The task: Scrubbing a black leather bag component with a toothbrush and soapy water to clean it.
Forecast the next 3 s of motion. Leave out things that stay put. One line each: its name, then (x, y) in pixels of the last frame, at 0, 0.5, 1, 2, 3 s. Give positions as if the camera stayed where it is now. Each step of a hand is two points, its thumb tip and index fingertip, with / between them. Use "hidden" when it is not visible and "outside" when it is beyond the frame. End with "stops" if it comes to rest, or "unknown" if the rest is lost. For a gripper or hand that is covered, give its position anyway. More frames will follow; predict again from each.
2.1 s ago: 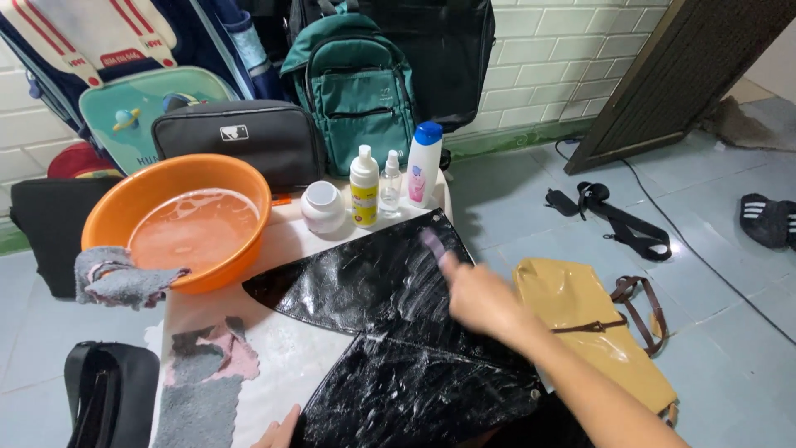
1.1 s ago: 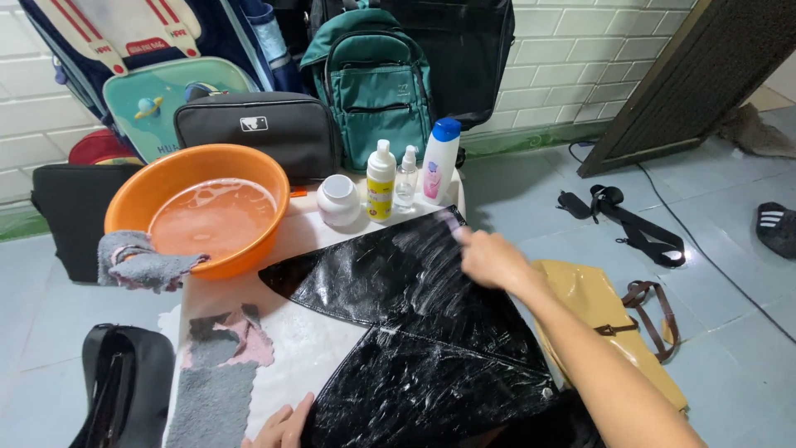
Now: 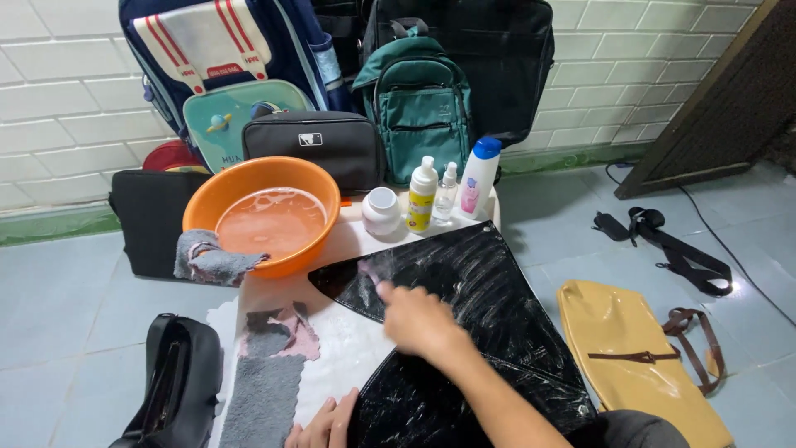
pink and white toothbrush: (378, 284) (342, 290) (415, 291) (450, 308) (489, 298)
right hand: (406, 309)/(399, 293) (352, 330)/(357, 292) (430, 330)/(422, 305) (483, 328)/(468, 316) (506, 339)/(497, 318)

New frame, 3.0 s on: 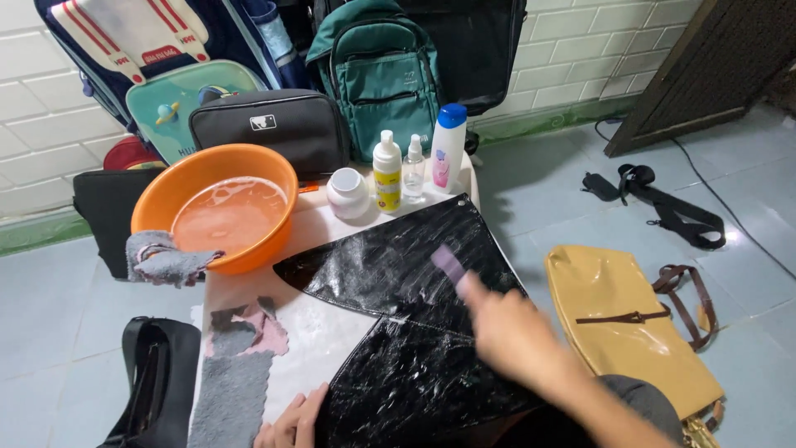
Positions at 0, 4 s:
pink and white toothbrush: (459, 276) (499, 307)
right hand: (478, 318)/(469, 296) (525, 311)/(525, 324)

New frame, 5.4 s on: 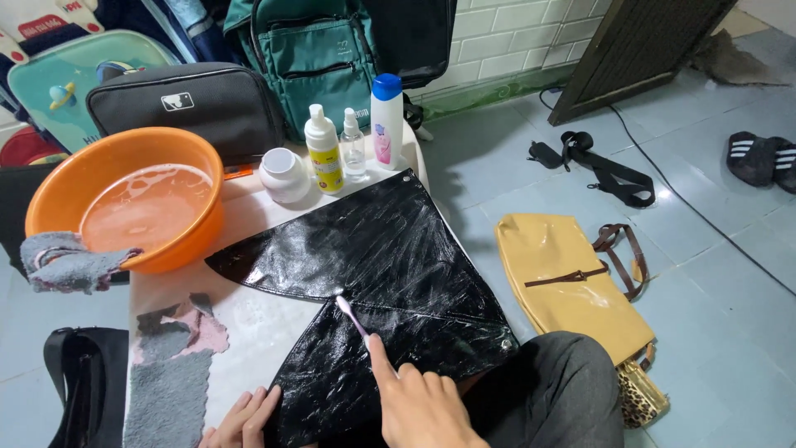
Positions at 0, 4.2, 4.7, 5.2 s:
pink and white toothbrush: (361, 329) (413, 314) (429, 262) (430, 230)
right hand: (399, 397)/(382, 337) (466, 301)/(455, 274) (459, 287)/(443, 262) (448, 264)/(428, 245)

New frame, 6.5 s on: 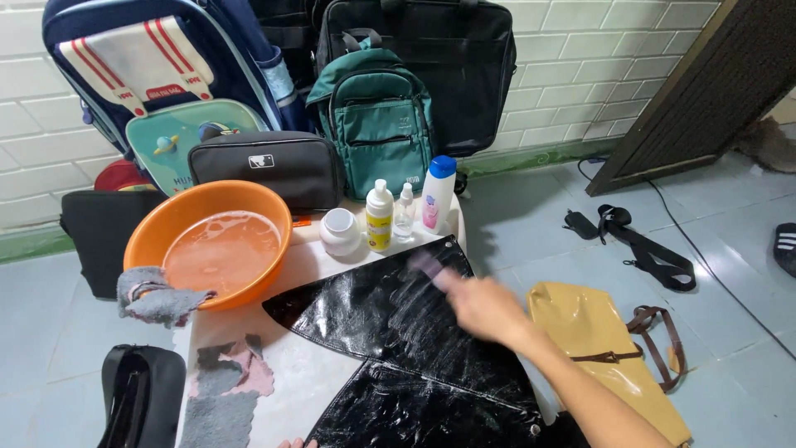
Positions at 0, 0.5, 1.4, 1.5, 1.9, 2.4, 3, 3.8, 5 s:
pink and white toothbrush: (438, 273) (344, 338) (316, 324) (323, 311) (340, 317) (358, 316) (355, 349) (378, 347) (445, 367)
right hand: (457, 293)/(438, 283) (376, 365)/(353, 349) (346, 349)/(326, 321) (355, 334)/(327, 313) (372, 335)/(348, 321) (391, 342)/(363, 313) (396, 360)/(368, 348) (420, 361)/(393, 347) (488, 367)/(453, 365)

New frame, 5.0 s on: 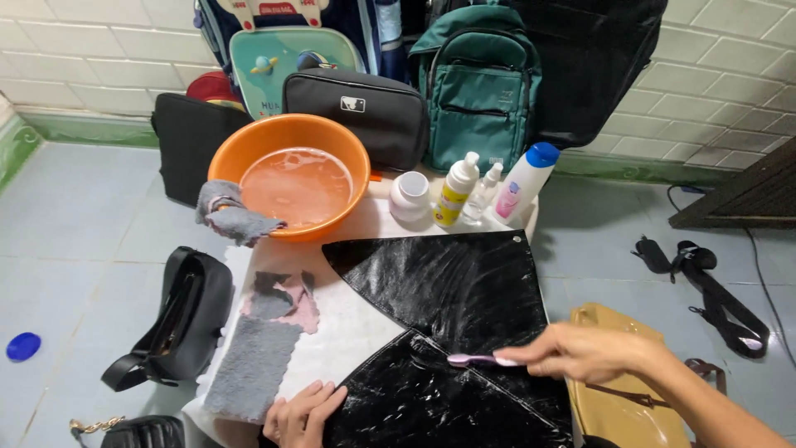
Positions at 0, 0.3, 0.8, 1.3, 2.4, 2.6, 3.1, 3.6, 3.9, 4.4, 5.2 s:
pink and white toothbrush: (490, 360) (500, 347) (471, 339) (516, 258) (537, 269) (540, 342) (538, 305) (541, 258) (505, 265) (532, 286) (552, 378)
left hand: (339, 406)/(344, 396) (344, 405)/(347, 396) (339, 406)/(343, 398) (321, 416)/(331, 393) (361, 429)/(344, 393) (333, 403)/(336, 390) (307, 405)/(314, 394) (293, 397)/(306, 392) (311, 401)/(317, 386) (331, 400)/(334, 392) (291, 398)/(300, 374)
right hand: (537, 374)/(499, 360) (550, 361)/(512, 352) (517, 354)/(482, 347) (547, 283)/(515, 263) (591, 294)/(549, 281) (585, 359)/(554, 356) (591, 325)/(541, 314) (580, 294)/(549, 269) (536, 297)/(509, 283) (580, 324)/(541, 292) (598, 391)/(558, 385)

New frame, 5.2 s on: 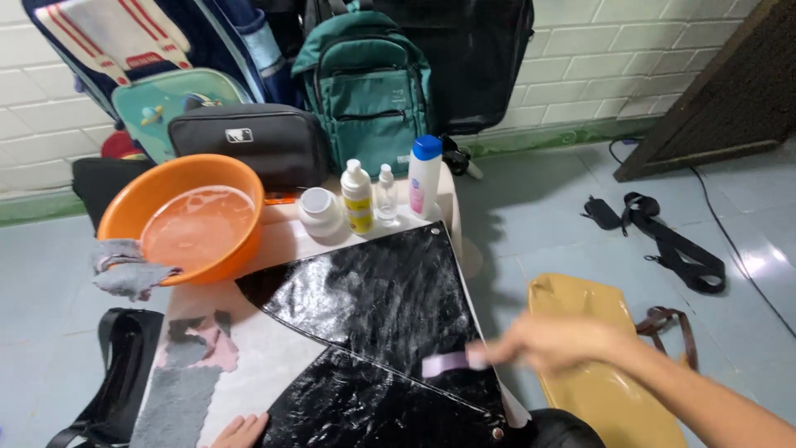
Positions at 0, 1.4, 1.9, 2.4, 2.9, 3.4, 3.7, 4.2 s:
pink and white toothbrush: (463, 360) (474, 372) (348, 394) outside (344, 394) (320, 443) outside (378, 395)
left hand: (264, 433)/(271, 407) outside/(260, 429) outside/(231, 433) outside/(216, 438) outside/(210, 433) outside/(208, 432) (269, 440)/(216, 427) outside/(219, 424)
right hand: (506, 362)/(469, 365) (511, 429)/(487, 381) (390, 442)/(359, 386) outside outside/(364, 392) (334, 446)/(316, 392) outside outside/(393, 407)

